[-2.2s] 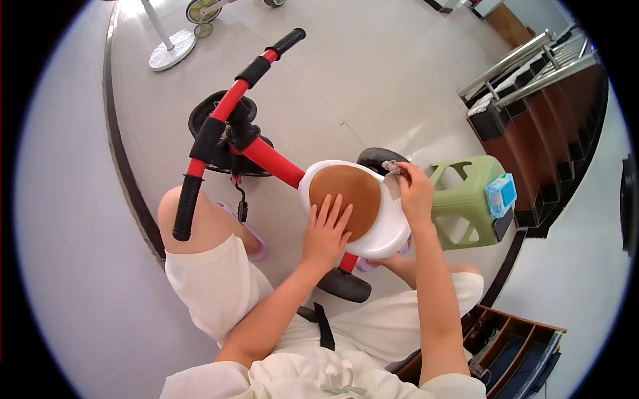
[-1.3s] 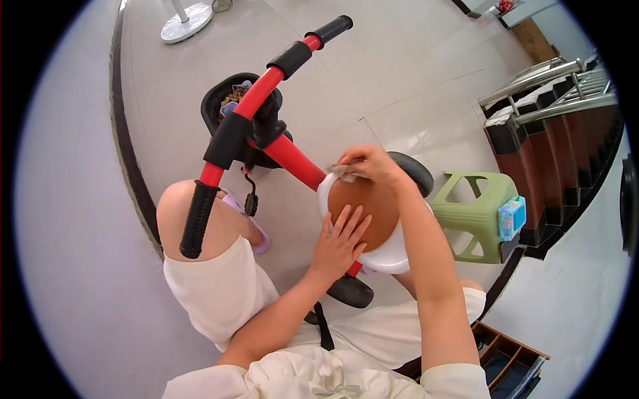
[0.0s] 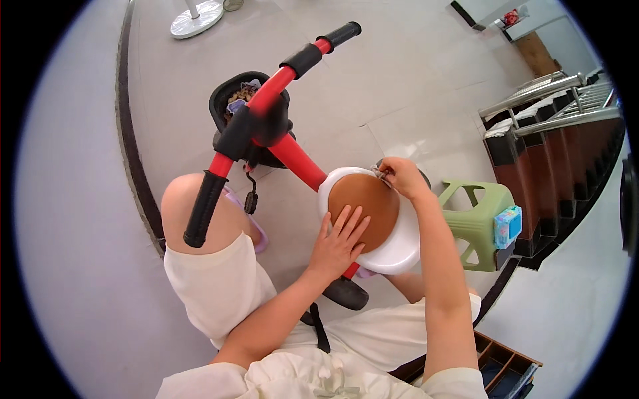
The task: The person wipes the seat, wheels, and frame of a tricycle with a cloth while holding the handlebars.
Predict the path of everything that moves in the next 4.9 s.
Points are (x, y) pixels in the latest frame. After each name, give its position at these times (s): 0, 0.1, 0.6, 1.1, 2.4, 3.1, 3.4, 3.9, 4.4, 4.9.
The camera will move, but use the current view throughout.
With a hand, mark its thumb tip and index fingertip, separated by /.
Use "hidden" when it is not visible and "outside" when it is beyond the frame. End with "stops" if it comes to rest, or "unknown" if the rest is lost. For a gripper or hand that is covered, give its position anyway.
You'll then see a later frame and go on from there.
red tricycle with white and brown seat: (323, 187) (322, 187) (318, 187) (323, 188) (327, 190) (323, 187) (322, 183) (315, 178) stops
small grey wiping cloth: (383, 175) (376, 173) (354, 174) (328, 177) (377, 173) (432, 235) (429, 216) (416, 248) (411, 248) (422, 201)
right hand: (384, 176)/(382, 171) (380, 172)/(377, 168) (335, 176)/(330, 174) (341, 181)/(337, 179) (377, 174)/(373, 171) (420, 243)/(426, 232) (422, 222)/(429, 211) (395, 264)/(412, 248) (388, 267)/(403, 252) (405, 224)/(416, 207)

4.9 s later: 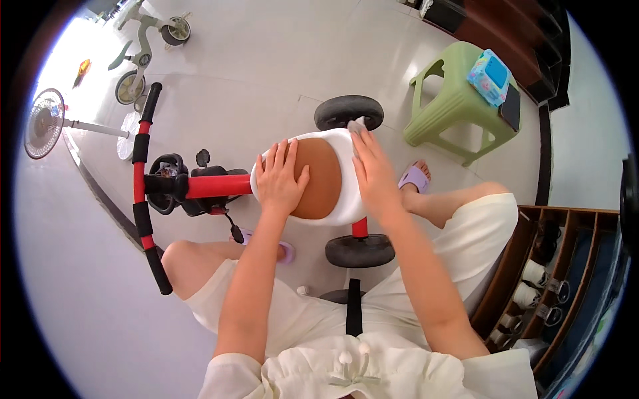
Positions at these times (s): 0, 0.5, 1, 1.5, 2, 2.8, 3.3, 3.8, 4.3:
red tricycle with white and brown seat: (253, 184) (257, 184) (260, 183) (262, 183) stops
small grey wiping cloth: (356, 127) (356, 156) (392, 170) (363, 208) (363, 135) (368, 132) (370, 129) (363, 151) (357, 172)
left hand: (305, 167)/(293, 140) (310, 166)/(298, 140) (314, 166)/(301, 140) stops
right hand: (358, 161)/(356, 137) (366, 201)/(366, 179) (415, 157)/(409, 148) (365, 227)/(373, 198) (369, 143)/(368, 125) (340, 139)/(341, 140) (367, 167)/(362, 142) (366, 199)/(364, 193) (362, 191)/(362, 188)

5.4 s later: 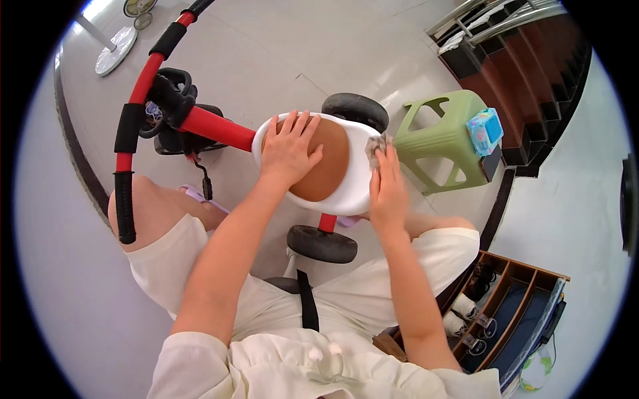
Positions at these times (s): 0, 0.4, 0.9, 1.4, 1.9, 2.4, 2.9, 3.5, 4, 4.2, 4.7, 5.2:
small grey wiping cloth: (376, 149) (362, 198) (347, 118) (380, 129) (358, 201) (374, 130) (372, 132) (341, 121) (373, 173) (358, 194) (379, 175) (350, 205)
right hand: (377, 174)/(379, 152) (348, 221)/(366, 198) (354, 121)/(349, 118) (378, 145)/(378, 130) (342, 227)/(361, 203) (369, 153)/(381, 133) (373, 154)/(374, 134) (347, 138)/(342, 126) (355, 207)/(374, 179) (336, 228)/(359, 200) (351, 202)/(380, 179) (335, 242)/(349, 212)

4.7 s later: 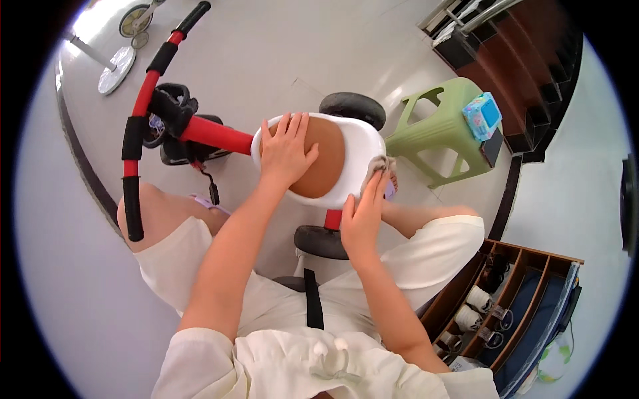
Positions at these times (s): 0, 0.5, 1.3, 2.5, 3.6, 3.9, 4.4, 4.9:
small grey wiping cloth: (378, 168) (352, 200) (282, 182) (342, 212) (249, 135) (259, 159) (283, 115) (257, 144)
left hand: (314, 144)/(305, 114) (314, 143)/(306, 114) (318, 147)/(318, 117) (320, 150)/(320, 120) (241, 139)/(240, 122) (261, 169)/(252, 153) (277, 114)/(280, 111) (257, 149)/(256, 140)
right hand: (353, 196)/(380, 172) (340, 238)/(352, 207) (301, 212)/(281, 192) (359, 226)/(352, 212) (364, 157)/(384, 130) stops

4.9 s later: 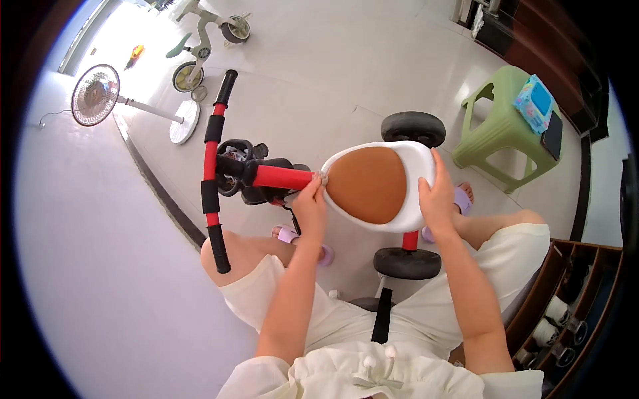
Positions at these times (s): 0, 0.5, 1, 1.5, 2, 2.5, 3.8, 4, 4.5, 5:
small grey wiping cloth: (323, 180) (323, 204) (365, 230) (368, 231) (370, 231) (402, 233) (322, 185) (318, 162) (376, 195) (384, 160)
left hand: (324, 184)/(322, 176) (324, 202)/(318, 191) (370, 230)/(347, 217) (349, 212)/(335, 210) (352, 213)/(363, 209) (386, 213)/(393, 212) (345, 205)/(325, 187) (342, 182)/(321, 164) (389, 219)/(392, 198) (393, 186)/(396, 163)

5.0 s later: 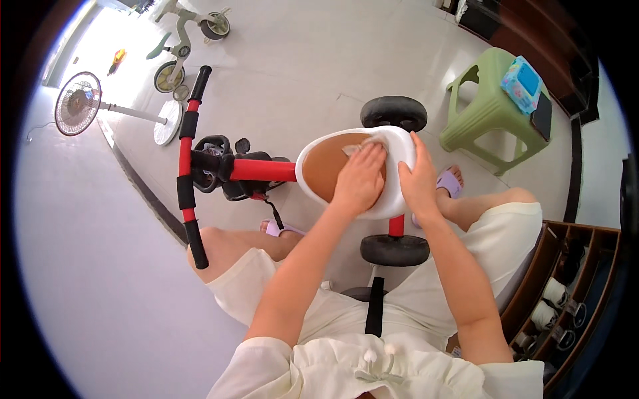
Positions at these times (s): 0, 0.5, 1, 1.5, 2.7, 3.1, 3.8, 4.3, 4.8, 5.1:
small grey wiping cloth: (365, 146) (365, 168) (354, 130) (300, 171) (346, 211) (376, 202) (309, 187) (338, 202) (366, 210) (353, 209)
left hand: (376, 172)/(378, 148) (373, 202)/(379, 176) (366, 157)/(364, 134) (332, 191)/(305, 172) (373, 234)/(353, 210) (374, 229)/(379, 207) (315, 203)/(311, 193) (344, 219)/(343, 209) (367, 225)/(369, 215) (351, 222)/(353, 213)

